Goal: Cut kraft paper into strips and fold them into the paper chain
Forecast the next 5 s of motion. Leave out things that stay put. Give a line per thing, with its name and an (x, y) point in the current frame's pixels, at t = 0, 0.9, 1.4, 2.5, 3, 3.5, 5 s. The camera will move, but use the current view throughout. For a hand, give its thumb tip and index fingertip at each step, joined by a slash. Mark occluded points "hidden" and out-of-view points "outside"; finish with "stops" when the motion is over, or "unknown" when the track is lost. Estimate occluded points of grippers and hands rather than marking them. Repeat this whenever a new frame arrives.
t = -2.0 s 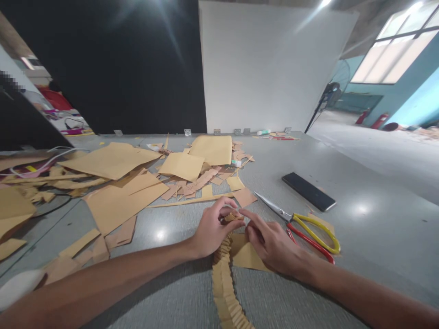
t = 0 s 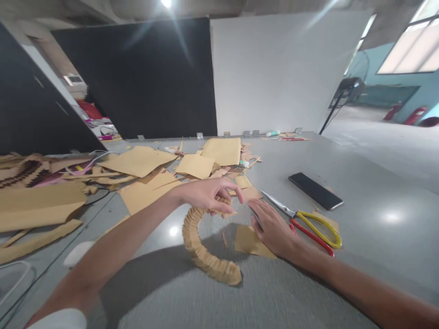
folded kraft paper chain: (193, 242) (204, 229) stops
small kraft paper strip: hidden (267, 240) (285, 221) (274, 218) (275, 222) (276, 224) (270, 214)
left hand: (237, 214)/(245, 206) (251, 217)/(260, 212) (257, 205)/(261, 204) (274, 215)/(277, 219) (280, 220)/(279, 226) (276, 218)/(272, 230) (275, 212)/(271, 213)
right hand: (254, 217)/(245, 205) (272, 235)/(263, 224) (277, 225)/(282, 227) (279, 222)/(277, 229) (279, 219)/(279, 220) (279, 221)/(278, 228) (280, 218)/(277, 215)

